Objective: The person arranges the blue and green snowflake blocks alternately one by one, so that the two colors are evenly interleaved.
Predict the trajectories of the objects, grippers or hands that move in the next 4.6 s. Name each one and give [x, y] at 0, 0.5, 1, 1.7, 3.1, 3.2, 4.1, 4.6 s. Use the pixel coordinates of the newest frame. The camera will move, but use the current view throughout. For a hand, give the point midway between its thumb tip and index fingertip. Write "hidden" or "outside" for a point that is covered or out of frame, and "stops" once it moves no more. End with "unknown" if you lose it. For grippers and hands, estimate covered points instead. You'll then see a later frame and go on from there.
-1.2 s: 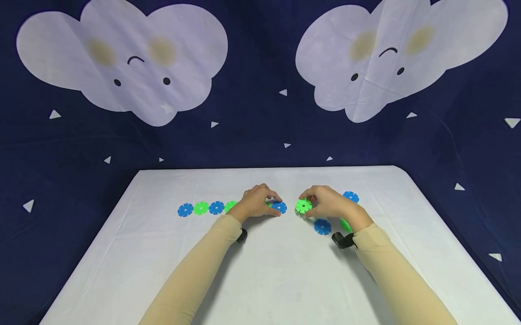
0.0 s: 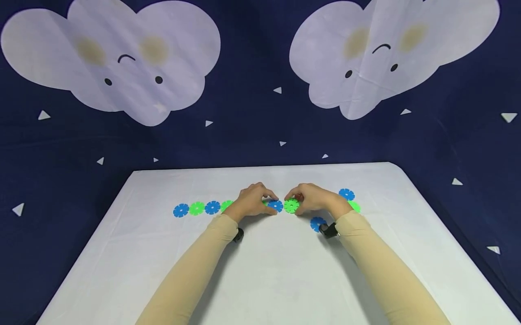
left hand: [279, 208] [278, 208] [278, 208] [279, 208] [293, 207] stops
right hand: [291, 209] [293, 208] [293, 208] [302, 206] [316, 224] stops

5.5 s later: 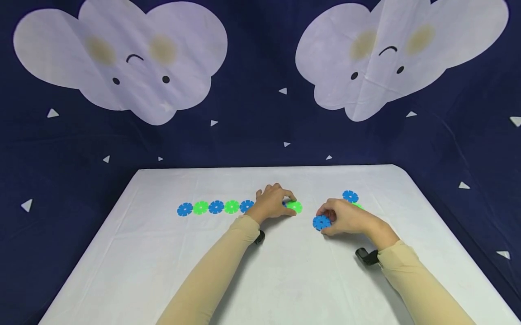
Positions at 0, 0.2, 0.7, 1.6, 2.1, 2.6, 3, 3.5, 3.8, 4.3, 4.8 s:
blue snowflake block: [322, 223] [321, 217] [319, 208] [312, 207] stops
left hand: [297, 208] [298, 208] [297, 208] [297, 208] [297, 209] [297, 209] [297, 209] [297, 208] [302, 208] [311, 208] [313, 208]
right hand: [321, 226] [321, 220] [318, 210] [311, 208] [311, 209] [311, 209] [314, 205] [339, 201] [347, 213] [350, 227] [351, 228]

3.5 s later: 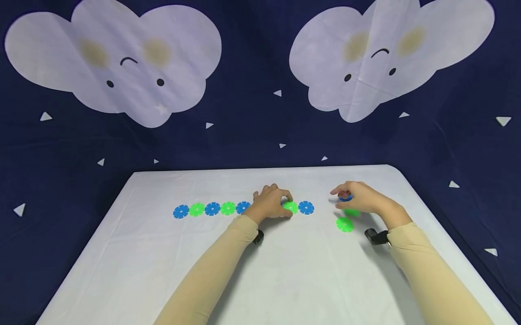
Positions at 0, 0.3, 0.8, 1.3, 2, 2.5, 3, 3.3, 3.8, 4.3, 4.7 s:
green snowflake block: [345, 225] [345, 225] [344, 224] [346, 224] [346, 224] [349, 223] [349, 224] [349, 222] [339, 211] [326, 206] [325, 208]
left hand: [293, 209] [298, 208] [307, 208] stops
right hand: [334, 201] [342, 213] [345, 227] [346, 227] [349, 227] [346, 226] [346, 228] [346, 227] [337, 213] [324, 209] [322, 211]

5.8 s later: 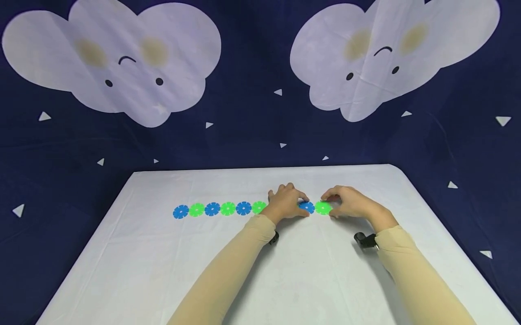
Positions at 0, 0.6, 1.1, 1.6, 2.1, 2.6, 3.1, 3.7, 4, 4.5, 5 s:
green snowflake block: hidden [352, 209] [369, 213] [372, 217] stops
blue snowflake block: [346, 196] [346, 196] [346, 196] [346, 196] [346, 195] [346, 195] [346, 195] [348, 196] [345, 197] [341, 204] [339, 207]
left hand: [309, 208] [320, 208] [323, 208] stops
right hand: [326, 207] [347, 211] [364, 217] [357, 206] [346, 198] [347, 197] [347, 197] [345, 199] [343, 198] [338, 206] [336, 208]

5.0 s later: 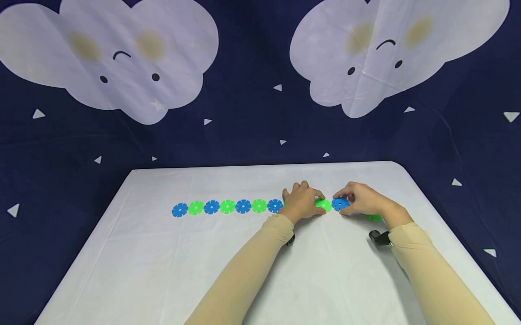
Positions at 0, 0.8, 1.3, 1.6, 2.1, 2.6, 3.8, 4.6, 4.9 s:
green snowflake block: [374, 218] [374, 218] [374, 218] [374, 218] [374, 214] [374, 213] [371, 210] [357, 206] [356, 206]
left hand: [326, 205] [327, 205] [326, 206] [329, 205] [338, 206] [339, 206] stops
right hand: [337, 206] [337, 207] [349, 205] [364, 209] [375, 217] [376, 217] [371, 212] [357, 208] [357, 208]

